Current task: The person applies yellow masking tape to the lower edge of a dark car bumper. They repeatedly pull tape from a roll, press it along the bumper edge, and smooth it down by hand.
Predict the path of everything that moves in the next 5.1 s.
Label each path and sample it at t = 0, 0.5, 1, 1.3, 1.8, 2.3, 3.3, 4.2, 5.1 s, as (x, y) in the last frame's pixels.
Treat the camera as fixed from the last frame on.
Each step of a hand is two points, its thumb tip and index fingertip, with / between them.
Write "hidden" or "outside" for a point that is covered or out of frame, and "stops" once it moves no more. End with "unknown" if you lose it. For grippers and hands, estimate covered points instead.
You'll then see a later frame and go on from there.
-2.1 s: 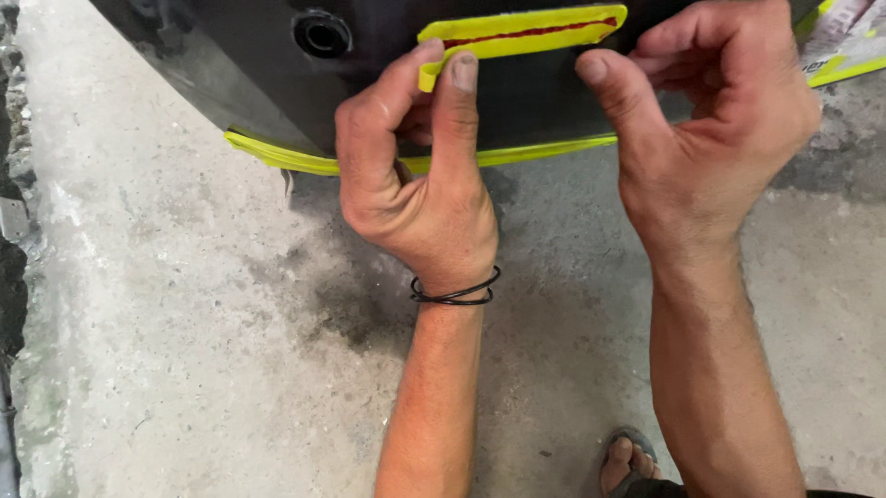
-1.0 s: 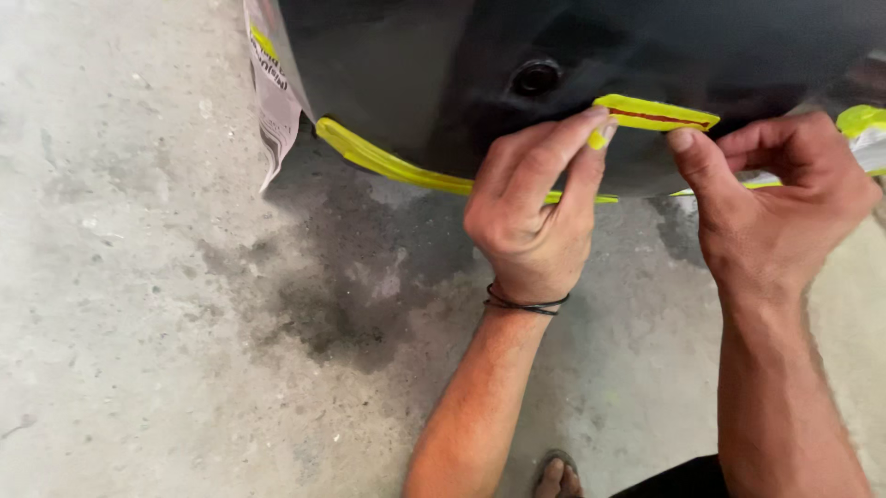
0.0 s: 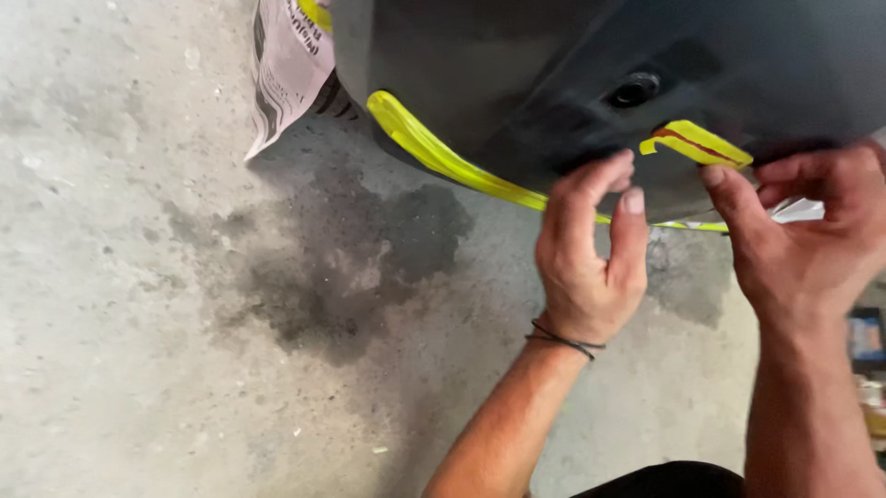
short strip of yellow masking tape: (695, 144) (657, 140) (694, 129) (715, 124) (723, 157) (721, 154) (705, 137) hidden (685, 141)
left hand: (639, 190)/(623, 162) (671, 178)/(650, 190) (690, 160)/(658, 196) (686, 169)/(661, 194) (708, 153)/(662, 212) (686, 147)/(655, 205) (681, 139)/(666, 189) (670, 145)/(676, 185) (660, 149)/(640, 203)
right hand: (725, 189)/(772, 191) (679, 141)/(663, 122) (689, 146)/(655, 126) (702, 188)/(661, 195) (701, 150)/(645, 131) (708, 145)/(646, 123) (706, 186)/(682, 183) (692, 130)/(650, 119) (712, 139)/(695, 133)

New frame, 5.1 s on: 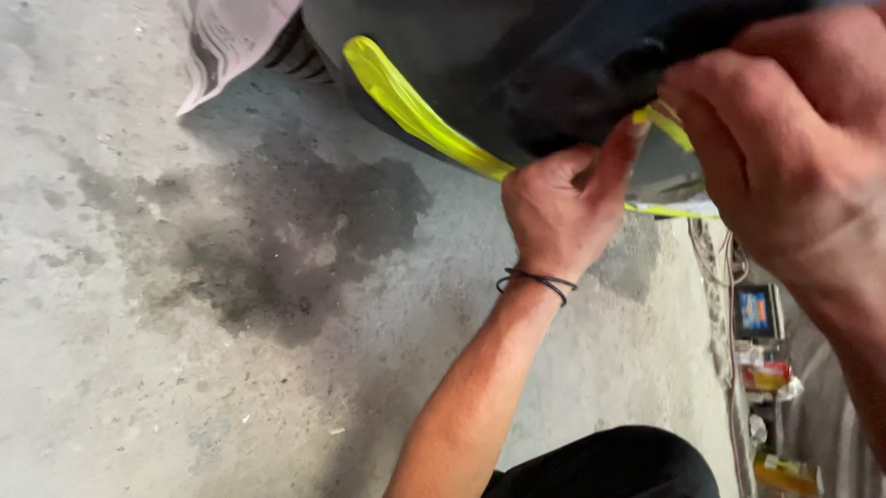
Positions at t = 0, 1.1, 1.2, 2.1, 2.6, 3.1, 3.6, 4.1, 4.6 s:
short strip of yellow masking tape: (662, 122) (657, 121) (657, 120) (660, 114) (665, 105) (665, 103) (665, 100) (680, 120) (668, 111)
left hand: (636, 129)/(610, 182) (630, 126)/(604, 181) (634, 127)/(602, 184) (632, 113)/(605, 167) (639, 115)/(608, 159) (642, 108)/(611, 160) (639, 103)/(610, 144) (633, 102)/(604, 137) (637, 110)/(601, 148)
right hand: (692, 119)/(680, 112) (674, 125)/(682, 116) (677, 123)/(681, 112) (661, 121)/(674, 126) (688, 130)/(694, 124) (682, 130)/(687, 123) (665, 118)/(679, 124) (664, 119)/(705, 117) (680, 126)/(696, 127)

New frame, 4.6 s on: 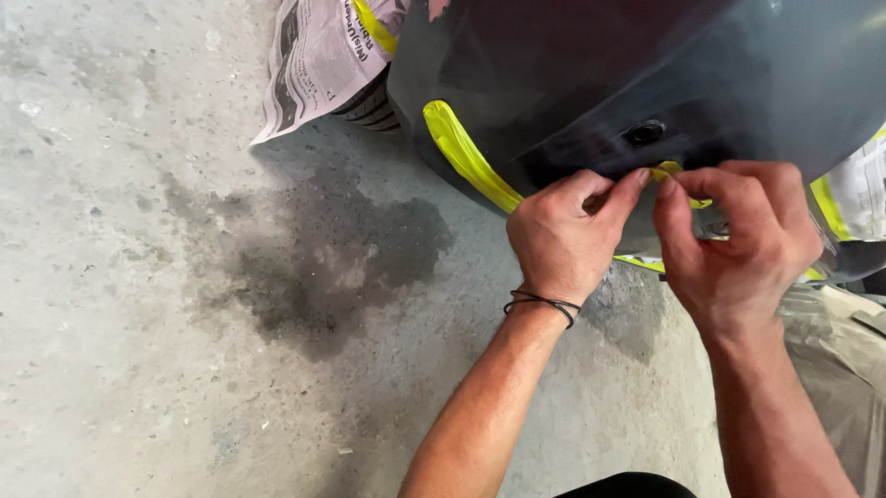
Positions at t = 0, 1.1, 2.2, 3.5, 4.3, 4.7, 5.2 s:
short strip of yellow masking tape: (670, 174) (681, 181) hidden (649, 166) (684, 186) stops
left hand: (645, 172)/(614, 200) (625, 215)/(656, 165) (623, 192)/(651, 161) (607, 200)/(649, 161) (627, 165)/(628, 151) (601, 149)/(612, 140) (594, 151)/(612, 142)
right hand: (680, 187)/(693, 189) (673, 168)/(689, 173) (663, 179)/(668, 187) (662, 169)/(663, 177) (620, 269)/(626, 273) (539, 334)/(539, 333) (539, 362)/(540, 361)

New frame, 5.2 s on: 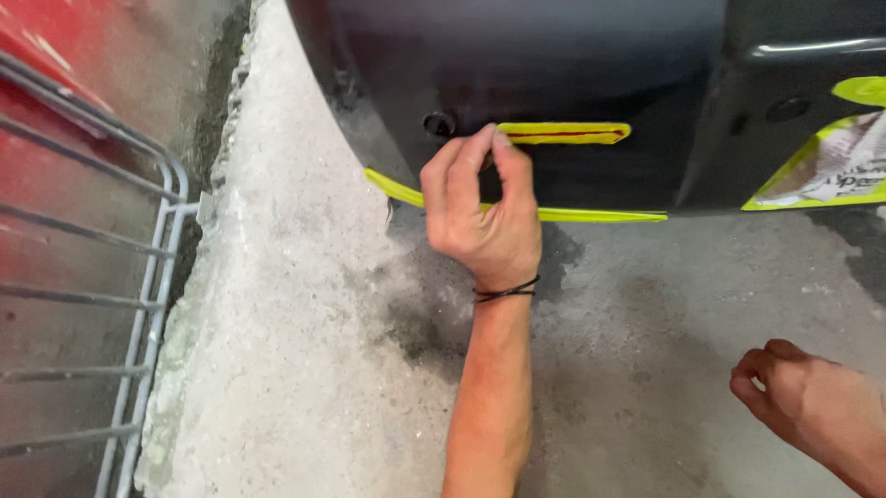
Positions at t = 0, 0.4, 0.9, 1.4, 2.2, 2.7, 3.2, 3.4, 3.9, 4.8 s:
left hand: (498, 138)/(486, 128) (506, 139)/(496, 129) (477, 157)/(484, 139) (480, 177)/(477, 152) (497, 151)/(498, 139) (502, 140)/(502, 143) (524, 142)/(512, 133) (521, 142)/(518, 138) (502, 144)/(516, 125) (495, 199)/(480, 159)
right hand: (747, 384)/(755, 382) (735, 377)/(742, 376) (686, 343)/(697, 340) (684, 347)/(691, 344) (679, 354)/(683, 347) (657, 341)/(662, 334) (606, 160)/(694, 93) (624, 143)/(705, 87) (658, 135)/(713, 103) (498, 489)/(489, 483)

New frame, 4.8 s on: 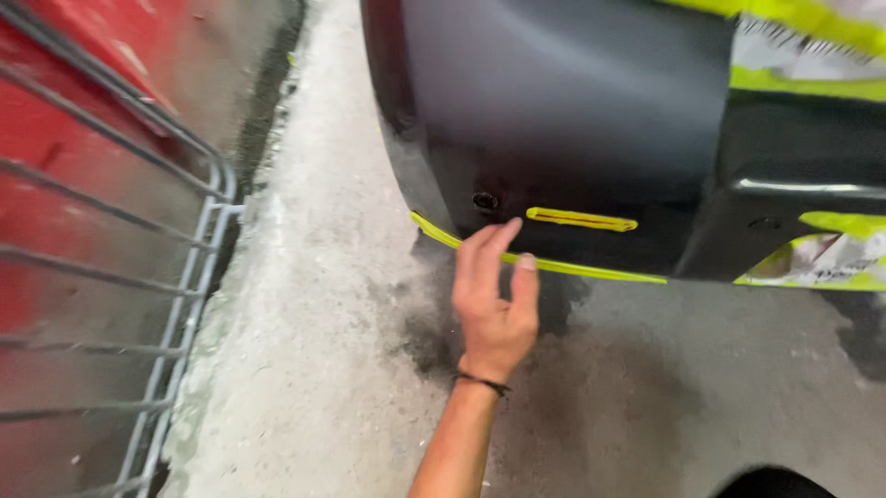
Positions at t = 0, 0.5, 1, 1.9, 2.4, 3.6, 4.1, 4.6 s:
roll of yellow masking tape: hidden hidden hidden (620, 351) (685, 338) (688, 281) (695, 290) (645, 309)
left hand: (520, 257)/(512, 223) (505, 296)/(486, 242) unknown
right hand: outside/(488, 494) outside outside (771, 244)/(738, 287) (826, 229)/(773, 279) (786, 341)/(784, 299) (722, 357)/(769, 327) (675, 356)/(694, 326)

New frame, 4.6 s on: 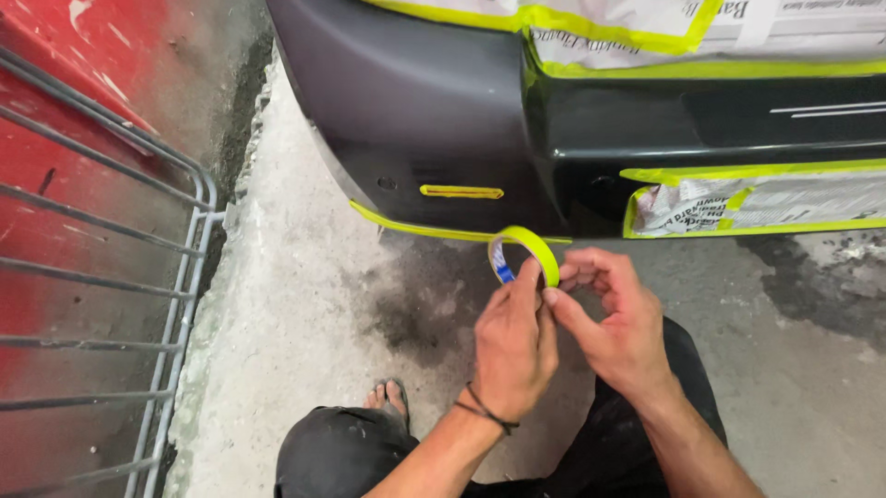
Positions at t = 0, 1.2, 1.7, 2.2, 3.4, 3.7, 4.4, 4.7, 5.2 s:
roll of yellow masking tape: (523, 260) (530, 253) (539, 258) (531, 263) (583, 268) (581, 268) (601, 292) (596, 292) (583, 275)
left hand: (545, 301)/(537, 257) (547, 295)/(556, 266) (542, 281)/(547, 273) (550, 283)/(543, 278) (582, 312)/(597, 264) (581, 309)/(591, 263) (599, 337)/(615, 297) (598, 335)/(611, 293) (592, 310)/(601, 273)
right hand: (551, 296)/(564, 270) (568, 287)/(577, 278) (565, 298)/(575, 279) (557, 296)/(566, 286) (626, 244)/(629, 238) (637, 253)/(646, 247) (667, 213)/(666, 215) (675, 251)/(675, 248) (701, 280)/(701, 276)

